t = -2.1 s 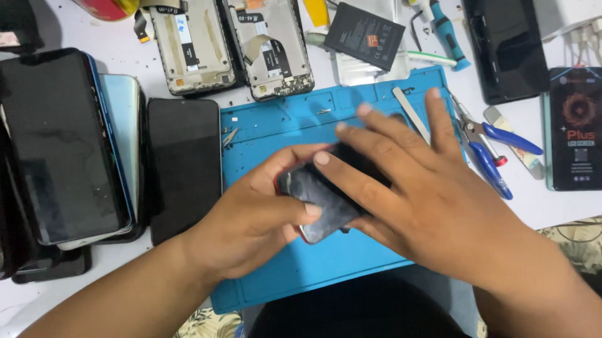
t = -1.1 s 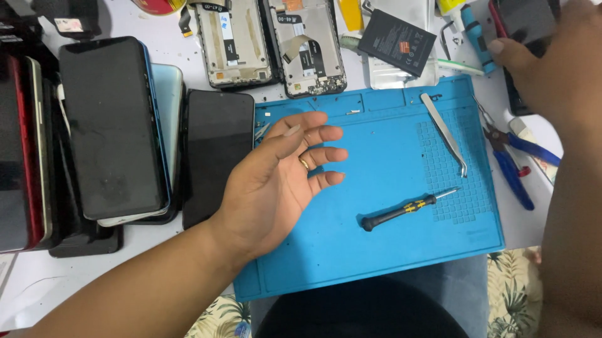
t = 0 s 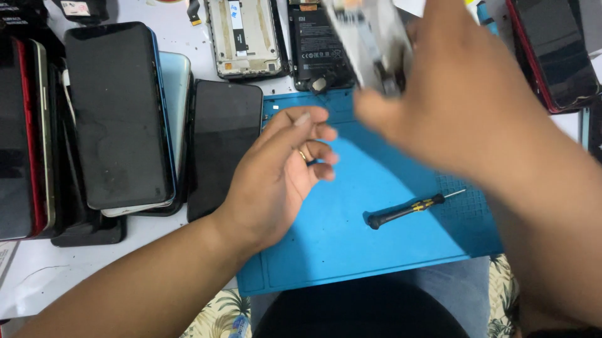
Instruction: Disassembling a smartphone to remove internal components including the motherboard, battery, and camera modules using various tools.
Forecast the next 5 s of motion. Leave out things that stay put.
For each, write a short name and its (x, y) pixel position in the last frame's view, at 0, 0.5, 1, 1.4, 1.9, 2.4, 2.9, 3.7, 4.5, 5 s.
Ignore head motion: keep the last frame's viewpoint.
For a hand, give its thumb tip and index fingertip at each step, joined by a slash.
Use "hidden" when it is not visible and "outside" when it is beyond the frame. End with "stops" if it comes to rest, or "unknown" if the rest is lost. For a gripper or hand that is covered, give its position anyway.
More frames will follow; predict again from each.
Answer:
silver phone display frame with copper patch: (372, 42) (345, 135) (345, 134) (345, 149) (417, 131) (373, 210) (371, 207) (372, 196) stops
black and yellow screwdriver: (412, 207) (412, 207) (469, 155) (496, 125) stops
black loudspeaker module: (329, 80) (329, 80) (329, 80) (329, 80) (329, 80) (329, 80) (329, 80) (378, 100) (395, 115) (405, 88)
left hand: (303, 119)/(323, 117) (332, 140)/(338, 110) (334, 141)/(341, 114) (338, 151)/(342, 114) (296, 119)/(310, 110) (358, 176)/(358, 157) (353, 149)/(346, 141) (355, 108)/(350, 115) (379, 128)/(382, 131) (326, 134)/(359, 111)
right hand: (369, 95)/(414, 21) (412, 244)/(452, 143) (472, 169)/(475, 152) (440, 165)/(471, 109) (498, 106)/(496, 62) (374, 155)/(358, 147) (379, 153)/(373, 147) (423, 92)/(424, 57) (410, 107)/(411, 89) (435, 72)/(438, 64)

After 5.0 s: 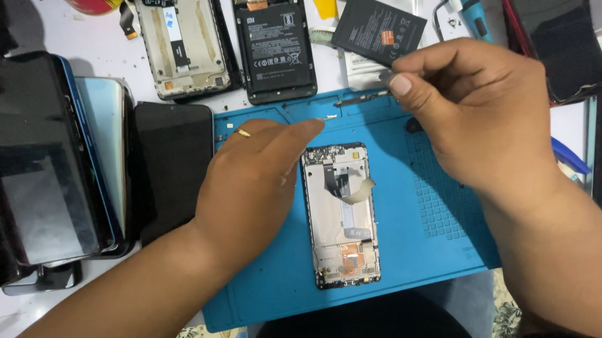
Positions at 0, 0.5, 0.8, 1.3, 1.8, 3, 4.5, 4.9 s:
black loudspeaker module: (363, 98) (362, 125) (387, 102) hidden hidden (388, 141) (323, 151) (335, 149)
left hand: (283, 153)/(314, 127) (283, 137)/(303, 95) (296, 148)/(314, 126) (300, 150)/(312, 130) (300, 153)/(306, 138) (283, 152)/(298, 140) (336, 191)/(302, 153) (338, 192)/(303, 156)
right hand: (396, 76)/(400, 66) (386, 106)/(395, 84) (417, 73)/(432, 56) (373, 114)/(357, 115) (353, 115)/(359, 123) (395, 109)/(379, 104) (343, 156)/(344, 152) (347, 168)/(337, 130)

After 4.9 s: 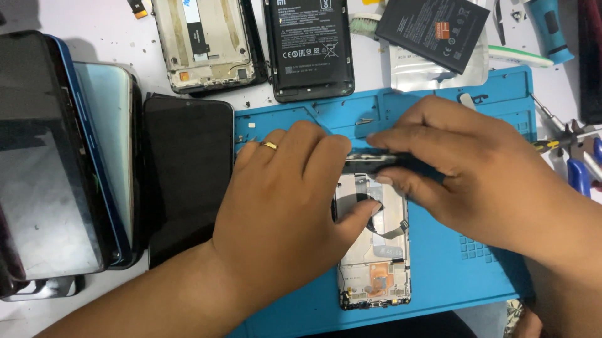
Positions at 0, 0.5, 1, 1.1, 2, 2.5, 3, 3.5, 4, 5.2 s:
silver phone display frame with copper patch: (373, 232) (374, 230) (379, 233) (378, 233) (375, 232) (377, 240) (377, 243) (377, 256) (379, 266) (383, 252)
black loudspeaker module: (374, 162) (420, 112) (371, 151) (370, 163) (368, 167) (374, 175) (376, 177) (380, 191) (385, 204) (385, 173)
left hand: (369, 207)/(336, 168) (371, 208)/(357, 173) (365, 182)/(359, 179) (369, 198)/(327, 208) (370, 200)/(325, 184) (375, 208)/(333, 185) (373, 217)/(337, 181) (380, 248)/(342, 195) (381, 259)/(345, 207) (401, 246)/(356, 167)
right hand: (383, 181)/(374, 138) (429, 124)/(438, 108) (394, 162)/(382, 136) (391, 172)/(385, 156) (393, 171)/(368, 149) (379, 198)/(378, 166) (389, 212)/(382, 165) (392, 223)/(392, 183) (423, 253)/(428, 206) (442, 327)/(438, 254)

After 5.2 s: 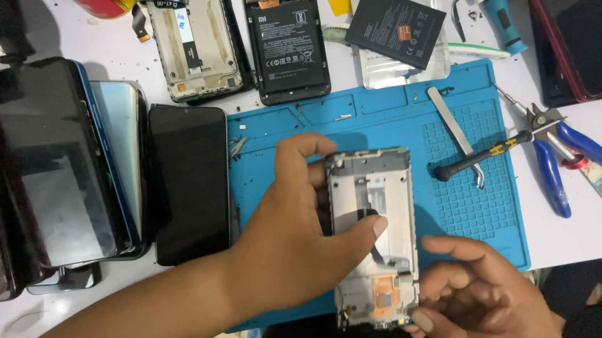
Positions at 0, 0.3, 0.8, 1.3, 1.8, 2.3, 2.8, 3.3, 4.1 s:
silver phone display frame with copper patch: (373, 238) (386, 238) (388, 235) (381, 227) (377, 229) (380, 231) (374, 226) (377, 236) (374, 195)
black loudspeaker module: (369, 162) (381, 159) (382, 169) (371, 165) (374, 170) (375, 177) (383, 178) (376, 179) (357, 145)
left hand: (376, 220)/(336, 155) (384, 219)/(350, 152) (389, 226)/(358, 157) (384, 210)/(366, 155) (342, 171)/(357, 187) (362, 191)/(370, 182) (347, 180)/(357, 189) (336, 173)/(347, 195) (316, 154)/(342, 158)
right hand: (433, 306)/(428, 240) (474, 235)/(508, 133) (378, 185)/(366, 138) (376, 183)/(360, 145) (374, 184)/(359, 151) (384, 172)/(366, 156) (408, 148)/(378, 153) (399, 167)/(385, 185) (406, 147)/(366, 117)

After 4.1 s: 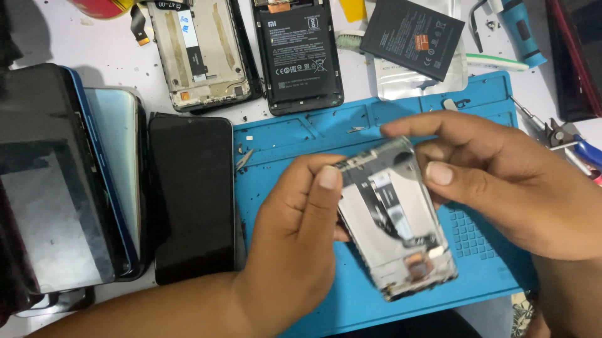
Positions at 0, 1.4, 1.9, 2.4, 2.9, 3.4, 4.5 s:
silver phone display frame with copper patch: (390, 218) (420, 241) (436, 279) (443, 305) (447, 291) (390, 226) (386, 224)
black loudspeaker module: (373, 163) (401, 318) hidden hidden hidden (394, 302) (390, 299)
left hand: (330, 175)/(355, 176) (410, 282)/(419, 236) outside/(383, 297) outside/(369, 305) outside/(386, 306) (404, 250)/(402, 184) (398, 229)/(400, 190)
right hand: (426, 168)/(379, 132) (430, 148)/(408, 114) (494, 80)/(488, 63) (343, 164)/(321, 166) (377, 163)/(370, 155) (432, 140)/(401, 119) (423, 139)/(401, 134)

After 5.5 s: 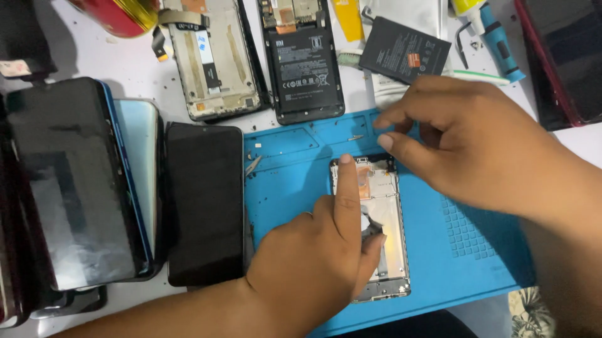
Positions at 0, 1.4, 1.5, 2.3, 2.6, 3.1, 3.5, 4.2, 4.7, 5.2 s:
silver shielded motherboard: (293, 13) (354, 162) (347, 168) (335, 174) (332, 174) (333, 174) (336, 176) (335, 177) (336, 176) (345, 173)
black phone housing with Mi battery: (302, 64) (302, 64) (302, 64) (302, 64) (302, 64) (286, 56) (292, 49) (298, 35) (435, 113) (456, 243)
left hand: (383, 235)/(348, 162) (355, 194)/(336, 142) (338, 178)/(352, 157) (335, 182)/(340, 163) (331, 182)/(342, 166) (334, 183)/(344, 165) (337, 185)/(343, 163) (337, 186)/(338, 161) (336, 184)/(341, 168) (337, 181)/(336, 158)
right hand: (388, 138)/(381, 126) (393, 153)/(383, 143) (376, 147)/(381, 150) (263, 51)/(282, 9) (270, 53)/outside (278, 97)/outside (294, 103)/(289, 4) (297, 71)/(300, 19) (437, 189)/(455, 56) (446, 307)/(478, 199)

